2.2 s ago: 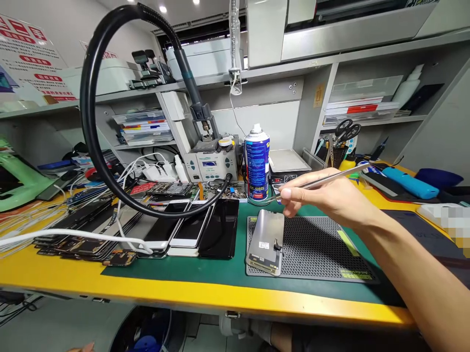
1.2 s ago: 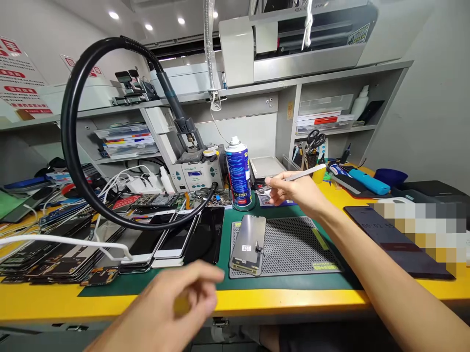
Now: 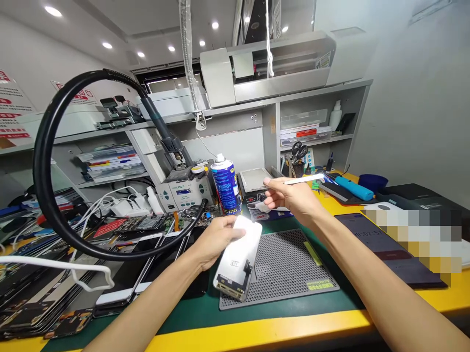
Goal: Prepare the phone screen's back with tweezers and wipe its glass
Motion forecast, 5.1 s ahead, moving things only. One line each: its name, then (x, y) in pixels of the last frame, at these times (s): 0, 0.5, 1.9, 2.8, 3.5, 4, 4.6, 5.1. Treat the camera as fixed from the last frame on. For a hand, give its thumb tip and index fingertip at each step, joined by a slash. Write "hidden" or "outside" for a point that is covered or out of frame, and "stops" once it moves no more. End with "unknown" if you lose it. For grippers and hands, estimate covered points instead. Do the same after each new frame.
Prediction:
phone screen with silver back: (238, 256) (227, 256) (223, 259) (224, 261) stops
curved metal tweezers: (289, 183) (279, 197) (255, 228) (254, 230) stops
left hand: (249, 231)/(251, 229) (225, 226)/(226, 230) (222, 229)/(220, 242) (222, 232)/(221, 241) (224, 233)/(222, 240) (221, 231)/(222, 243) stops
right hand: (263, 182)/(266, 187) (246, 206)/(246, 202) (243, 229)/(233, 226) (242, 230)/(235, 228) (242, 231)/(235, 232) (240, 230)/(233, 232) (238, 232)/(230, 230) (240, 228)/(234, 229)

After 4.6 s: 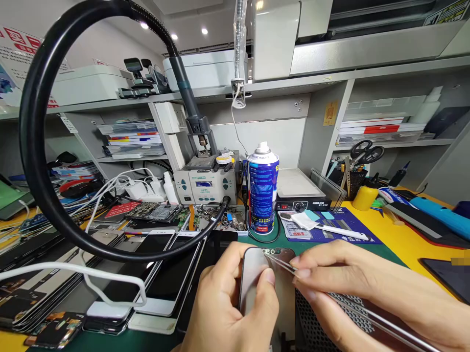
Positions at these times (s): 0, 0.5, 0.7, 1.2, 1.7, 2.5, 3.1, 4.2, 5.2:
phone screen with silver back: (270, 320) (270, 320) (270, 320) (265, 316) (264, 316) (263, 315) (260, 312) stops
curved metal tweezers: (360, 312) (360, 305) (361, 305) (375, 292) (375, 296) (399, 256) (402, 255) (399, 259) (398, 258)
left hand: (271, 268)/(266, 284) (271, 267)/(268, 285) (270, 268)/(268, 284) (271, 267)/(265, 280) (269, 263)/(263, 277) (268, 258)/(268, 264) (255, 248)/(254, 257) (253, 241)/(263, 252) (261, 244)/(264, 258)
right hand: (308, 282)/(300, 282) (314, 279)/(309, 283) (315, 285)/(309, 291) (337, 262)/(325, 273) (329, 263)/(321, 283) (325, 235)/(318, 240) (322, 246)/(316, 243) (324, 254)/(326, 263) (323, 253)/(328, 270)

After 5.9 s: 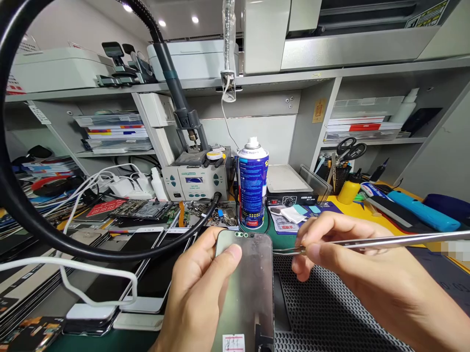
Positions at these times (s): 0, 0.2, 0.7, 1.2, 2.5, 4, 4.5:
phone screen with silver back: (243, 303) (243, 303) (242, 303) (238, 296) (224, 278) (226, 287) (227, 291)
curved metal tweezers: (371, 243) (370, 243) (365, 243) (364, 241) (343, 279) (342, 265) (343, 258)
left hand: (248, 242)/(238, 261) (244, 242)/(237, 264) (244, 243)/(240, 261) (236, 235)/(237, 243) (211, 220)/(209, 230) (218, 223)/(215, 233) (222, 227)/(220, 237)
right hand: (306, 244)/(307, 255) (306, 245)/(309, 257) (305, 246)/(308, 258) (304, 240)/(305, 256) (299, 336)/(303, 327) (295, 299)/(299, 296) (293, 284)/(295, 287)

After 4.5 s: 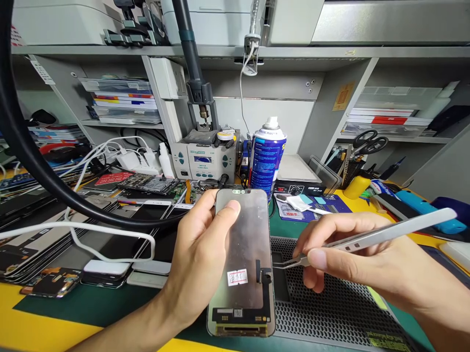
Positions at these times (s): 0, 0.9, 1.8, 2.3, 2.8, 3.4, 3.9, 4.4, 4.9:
phone screen with silver back: (241, 260) (242, 264) (243, 251) (242, 250) (245, 246) (246, 229) (270, 232) (268, 230) (234, 203)
curved metal tweezers: (363, 241) (365, 238) (340, 245) (340, 244) (355, 242) (335, 255) (382, 218) (410, 205) (406, 213)
left hand: (239, 202)/(235, 212) (240, 203)/(239, 214) (235, 199)/(228, 212) (225, 199)/(223, 214) (226, 198)/(227, 208) (223, 195)/(222, 199) (246, 208)/(249, 216) (262, 213)/(267, 209) (229, 196)/(228, 195)
right hand: (308, 260)/(307, 263) (309, 256)/(307, 260) (302, 248)/(314, 267) (302, 238)/(316, 268) (303, 258)/(312, 276) (296, 276)/(303, 285) (327, 220)/(329, 239) (344, 196)/(337, 218) (348, 206)/(329, 200)

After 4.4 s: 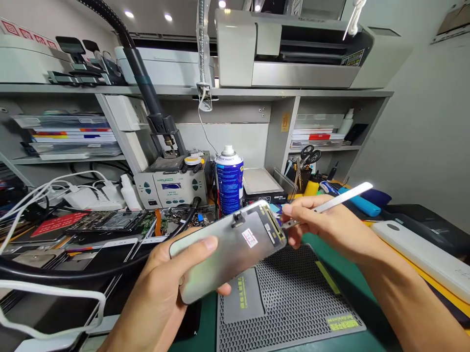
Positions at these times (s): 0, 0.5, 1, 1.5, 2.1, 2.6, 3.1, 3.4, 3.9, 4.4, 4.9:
phone screen with silver back: (228, 250) (194, 232) (200, 235) (200, 236) (201, 237) stops
curved metal tweezers: (323, 207) (314, 216) (312, 217) (310, 218) (309, 220) (306, 223) (305, 223) (306, 223) (303, 226) stops
left hand: (220, 236)/(227, 231) (188, 227)/(189, 225) (193, 230)/(187, 232) (189, 228)/(188, 227) (194, 228)/(196, 229) (195, 228)/(198, 228) (192, 227)/(199, 222) (191, 227)/(200, 224) (194, 227)/(201, 226) (195, 226)/(202, 226) (195, 225)/(204, 223)
right hand: (284, 208)/(285, 226) (282, 217)/(273, 214) (278, 208)/(275, 216) (277, 210)/(273, 219) (273, 213)/(270, 221) (271, 216)/(268, 225) (269, 216)/(267, 225) (271, 218)/(267, 227) stops

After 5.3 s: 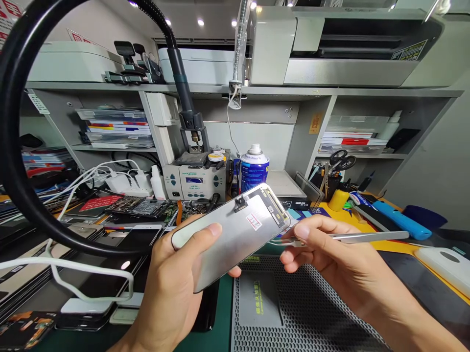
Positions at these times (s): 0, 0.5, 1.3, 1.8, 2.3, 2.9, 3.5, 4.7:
curved metal tweezers: (342, 239) (341, 239) (335, 241) (326, 247) (327, 248) (321, 252) (320, 254) (319, 256)
left hand: (225, 220)/(232, 221) (225, 220)/(232, 221) (225, 221)/(233, 223) (225, 222)/(233, 229) (226, 223)/(233, 228) (227, 226)/(233, 236) (229, 225)/(232, 239) (230, 224)/(236, 235)
right hand: (299, 227)/(293, 237) (298, 227)/(294, 238) (295, 231)/(290, 242) (289, 238)/(284, 251) (287, 238)/(282, 251) (294, 244)/(269, 241) (278, 247)/(272, 258) (276, 249)/(267, 257)

